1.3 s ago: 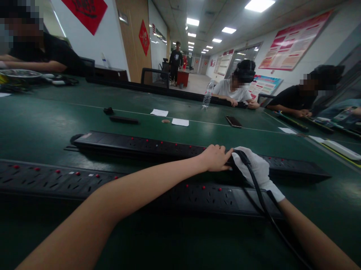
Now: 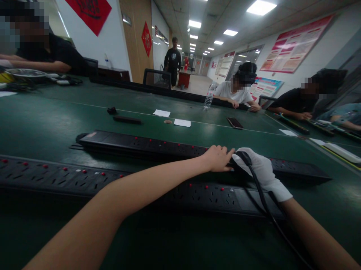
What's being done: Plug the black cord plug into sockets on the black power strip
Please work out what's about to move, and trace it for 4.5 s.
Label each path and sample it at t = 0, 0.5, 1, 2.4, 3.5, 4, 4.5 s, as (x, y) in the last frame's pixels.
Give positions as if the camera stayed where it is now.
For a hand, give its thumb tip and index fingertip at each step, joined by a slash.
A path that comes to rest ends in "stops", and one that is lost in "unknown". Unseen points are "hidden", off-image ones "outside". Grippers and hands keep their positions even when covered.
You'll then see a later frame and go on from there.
black plug with cord: (241, 157) (241, 158) (253, 159) (240, 159) stops
left hand: (235, 168)/(234, 149) (232, 169)/(227, 146) (229, 169)/(235, 151) stops
right hand: (236, 158)/(240, 151) (235, 157)/(237, 153) (247, 158)/(249, 155) (242, 151)/(237, 140) (235, 155)/(238, 151) stops

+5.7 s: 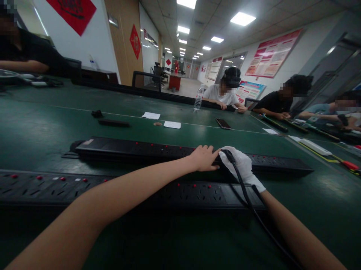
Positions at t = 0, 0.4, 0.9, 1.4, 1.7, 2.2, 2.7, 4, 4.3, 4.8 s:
black plug with cord: (225, 156) (225, 156) (225, 156) (226, 156) (225, 156) (225, 156) (225, 156) (221, 156) (219, 156) (255, 131)
left hand: (220, 167)/(221, 149) (220, 167)/(221, 149) (220, 166)/(221, 149) (220, 166)/(221, 149) (220, 166)/(221, 149) (220, 166)/(221, 149) (220, 166)/(221, 149) (219, 167)/(212, 152) (217, 168)/(214, 149) (217, 167)/(204, 153)
right hand: (222, 154)/(224, 148) (223, 154)/(224, 148) (222, 154)/(224, 148) (222, 154)/(224, 148) (222, 154)/(223, 149) (222, 154)/(224, 148) (222, 154)/(223, 148) (225, 150)/(223, 150) (225, 151)/(225, 148) (252, 129)/(240, 129)

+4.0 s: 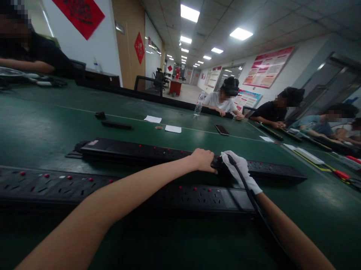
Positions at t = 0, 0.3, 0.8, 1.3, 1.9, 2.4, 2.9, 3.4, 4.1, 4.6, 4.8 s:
black plug with cord: (220, 161) (218, 162) (253, 138) (212, 158) (212, 159) (212, 159) (213, 159) (212, 159) (213, 160) (211, 159) (210, 158)
left hand: (218, 172)/(212, 157) (216, 172)/(214, 154) (216, 172)/(204, 158) (216, 172)/(204, 156) (217, 171)/(203, 156) (215, 171)/(206, 155) (214, 171)/(209, 154) (215, 171)/(209, 154) (215, 171)/(206, 158) (215, 170)/(209, 157) (213, 169)/(210, 157)
right hand: (224, 156)/(223, 156) (224, 157)/(224, 154) (250, 137)/(238, 137) (214, 149)/(211, 149) (211, 150)/(207, 149) (209, 161)/(210, 146) (210, 160)/(214, 155) (211, 159)/(213, 154) (212, 163)/(209, 151) stops

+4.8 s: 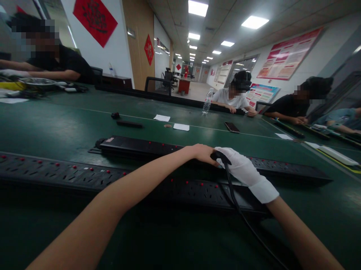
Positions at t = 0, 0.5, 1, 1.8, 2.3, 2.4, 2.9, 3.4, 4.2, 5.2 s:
black plug with cord: (218, 156) (217, 155) (217, 155) (217, 155) (217, 156) (216, 155) (216, 155) (219, 156) (211, 158) (204, 153)
left hand: (220, 167)/(218, 155) (218, 166)/(219, 153) (216, 165)/(222, 156) (216, 165)/(222, 156) (217, 165)/(221, 155) (217, 165)/(220, 155) (217, 165)/(221, 155) (217, 165)/(218, 152) (207, 165)/(208, 150) (206, 163)/(205, 153)
right hand: (222, 160)/(216, 149) (221, 160)/(217, 149) (222, 160)/(217, 149) (222, 160)/(217, 149) (223, 160)/(217, 149) (223, 160)/(217, 149) (221, 160)/(217, 150) (216, 157)/(218, 153) (216, 155)/(219, 153) (208, 144)/(209, 148)

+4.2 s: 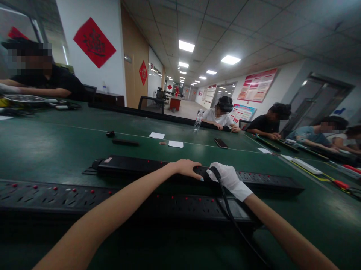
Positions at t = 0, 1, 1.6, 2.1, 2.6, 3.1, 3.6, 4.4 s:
black plug with cord: (205, 173) (199, 168) stops
right hand: (210, 169)/(212, 168) (202, 160)/(203, 164) (200, 170)/(202, 164) stops

